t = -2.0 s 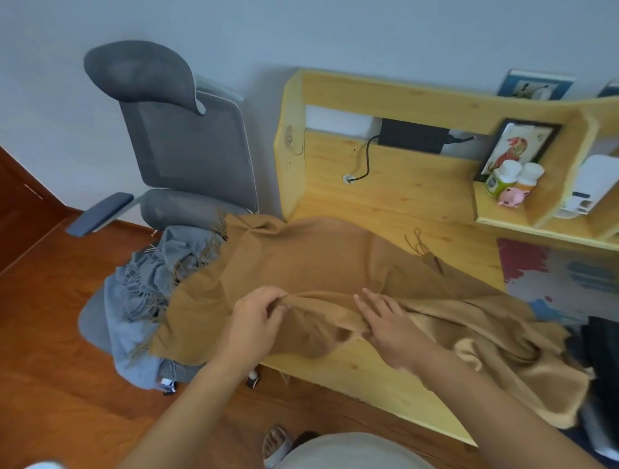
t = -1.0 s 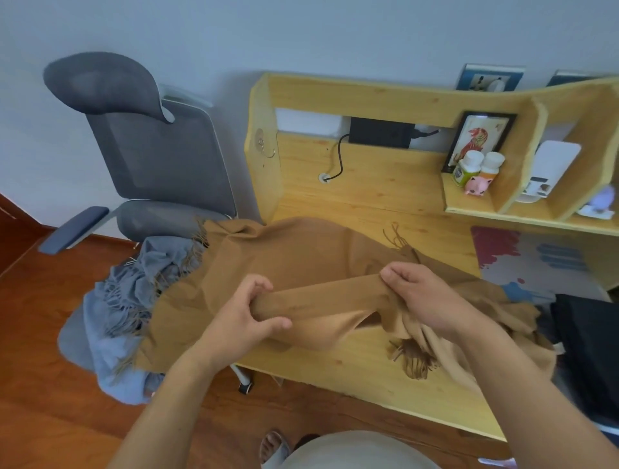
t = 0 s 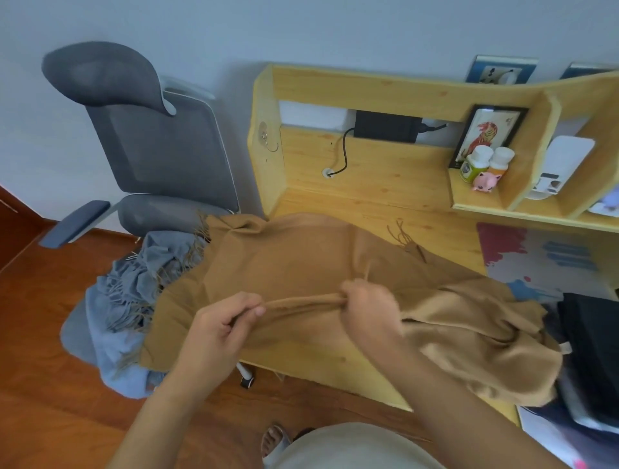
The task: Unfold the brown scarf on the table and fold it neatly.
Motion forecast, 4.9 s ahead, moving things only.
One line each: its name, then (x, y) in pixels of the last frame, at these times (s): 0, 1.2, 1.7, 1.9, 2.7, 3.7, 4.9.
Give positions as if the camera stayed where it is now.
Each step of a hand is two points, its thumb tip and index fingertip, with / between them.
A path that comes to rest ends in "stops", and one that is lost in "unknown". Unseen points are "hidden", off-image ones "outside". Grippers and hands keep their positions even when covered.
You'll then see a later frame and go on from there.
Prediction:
brown fringed scarf: (329, 285) (332, 301) (344, 308) (348, 303) (384, 268) outside (453, 346)
left hand: (262, 304)/(268, 313) (397, 299)/(401, 269) (418, 256)/(401, 273) (396, 292)/(417, 246) (513, 274)/(482, 210) outside (401, 292)/(396, 290)
right hand: (350, 308)/(343, 308) (480, 247)/(461, 286) (508, 285)/(494, 246) (528, 281)/(504, 257) (617, 122)/(590, 134) outside (567, 303)/(535, 297)

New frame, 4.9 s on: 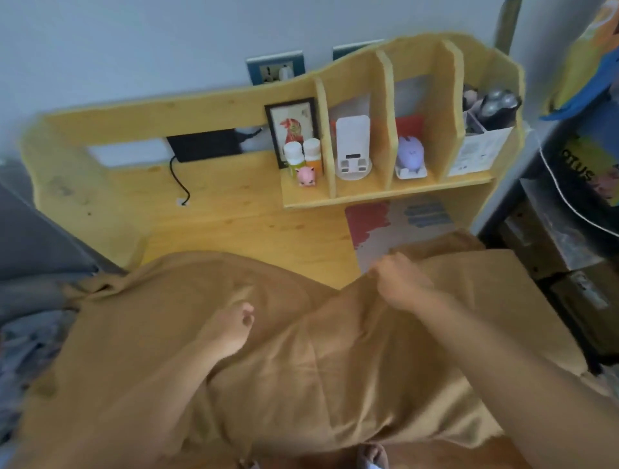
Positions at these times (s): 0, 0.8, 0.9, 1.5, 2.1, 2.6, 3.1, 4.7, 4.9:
brown fringed scarf: (305, 353) (285, 311) (288, 314) (304, 323) (239, 328) (191, 332) (187, 332) (275, 332) (273, 329)
left hand: (249, 313)/(252, 310) (247, 265)/(233, 240) (248, 287)/(236, 269) (274, 320)/(263, 296) (68, 462)/outside (59, 466)/(91, 462) (60, 462)/(97, 456) (217, 458)/(206, 460) (195, 432)/(188, 441)
right hand: (392, 275)/(370, 277) (344, 261)/(351, 235) (326, 282)/(339, 260) (418, 278)/(422, 269) (277, 358)/(279, 347) (190, 389)/(202, 370) (197, 389)/(207, 369) (251, 358)/(256, 357) (255, 351)/(256, 340)

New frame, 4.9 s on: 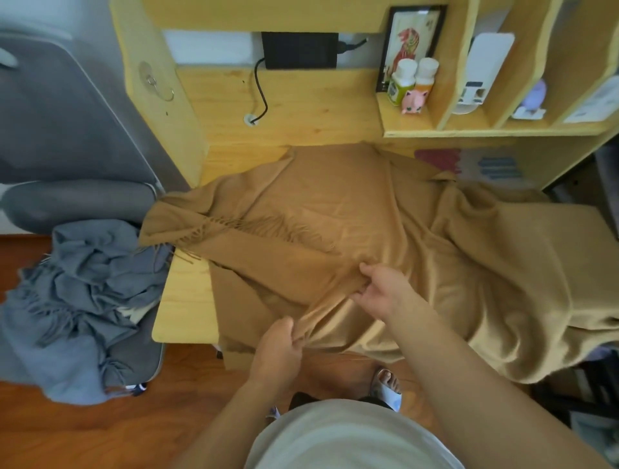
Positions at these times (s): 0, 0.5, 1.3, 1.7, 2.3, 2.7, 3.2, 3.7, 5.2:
brown fringed scarf: (377, 251) (376, 243) (487, 255) (458, 253) (474, 231) (524, 219) (481, 264) (547, 256) outside
left hand: (296, 335)/(294, 341) (276, 314)/(280, 313) (362, 244)/(374, 246) (310, 257)/(322, 269) (304, 246)/(309, 245) (303, 202)/(313, 201) (346, 296)/(343, 308) (464, 261)/(465, 224) outside
right hand: (357, 270)/(352, 262) (485, 146)/(474, 126) (369, 284)/(358, 230) (471, 175)/(446, 166) (617, 99)/(580, 81) outside (494, 306)/(486, 284) (589, 199)/(595, 202) outside

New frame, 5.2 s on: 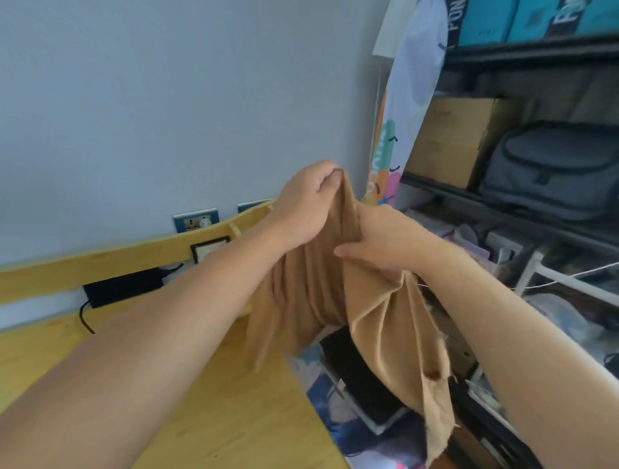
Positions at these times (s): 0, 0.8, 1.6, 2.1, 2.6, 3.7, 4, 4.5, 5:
brown fringed scarf: (348, 295) (260, 164) (89, 314) (94, 340) (90, 445) outside outside outside outside
left hand: (337, 172)/(332, 194) outside outside outside (83, 271)/(87, 278) unknown
right hand: (338, 247)/(345, 222) outside (202, 92)/(208, 121) (202, 184)/(212, 194) (120, 261)/(121, 275) outside outside outside outside

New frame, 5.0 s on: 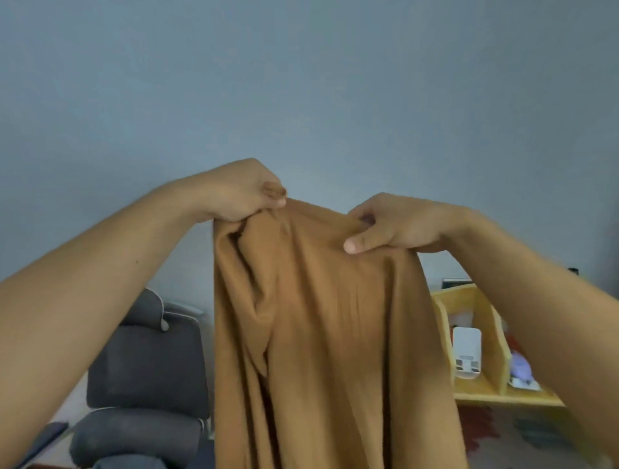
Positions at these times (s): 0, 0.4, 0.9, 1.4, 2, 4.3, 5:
brown fringed scarf: (329, 338) (295, 329) (341, 328) (337, 348) (373, 383) outside outside
left hand: (286, 202)/(274, 213) (190, 182)/(199, 180) (259, 214)/(247, 219) (277, 244)/(274, 221) (377, 290)/(368, 296) outside (236, 324)/(229, 333)
right hand: (343, 248)/(343, 247) (398, 222)/(400, 226) (445, 179)/(441, 176) (422, 224)/(412, 223) (413, 271)/(393, 258) outside (460, 350)/(461, 345)

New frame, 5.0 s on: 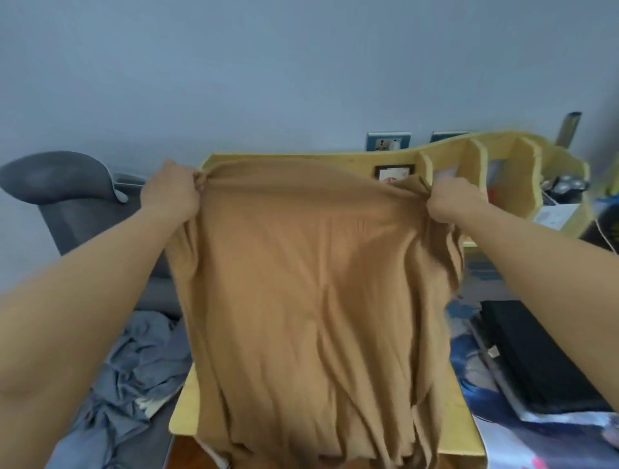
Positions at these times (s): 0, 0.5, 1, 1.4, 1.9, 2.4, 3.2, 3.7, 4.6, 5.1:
brown fringed scarf: (319, 314) (328, 346) (333, 367) (329, 333) (335, 343) (335, 346) (330, 334) (326, 334) (340, 346) (340, 334)
left hand: (197, 183)/(190, 193) (193, 255)/(196, 250) (221, 297)/(223, 289) (290, 300)/(276, 279) (291, 308)/(279, 295) (288, 290)/(278, 275) (242, 379)/(232, 387) (193, 385)/(187, 397) (222, 383)/(222, 391) (258, 337)/(286, 356)
right hand: (444, 197)/(446, 192) (461, 262)/(448, 271) (428, 299)/(414, 291) (384, 284)/(399, 262) (377, 291)/(386, 280) (350, 316)/(358, 301) (315, 361)/(318, 342) (316, 359)/(319, 340) (331, 341)/(329, 319) (279, 349)/(267, 355)

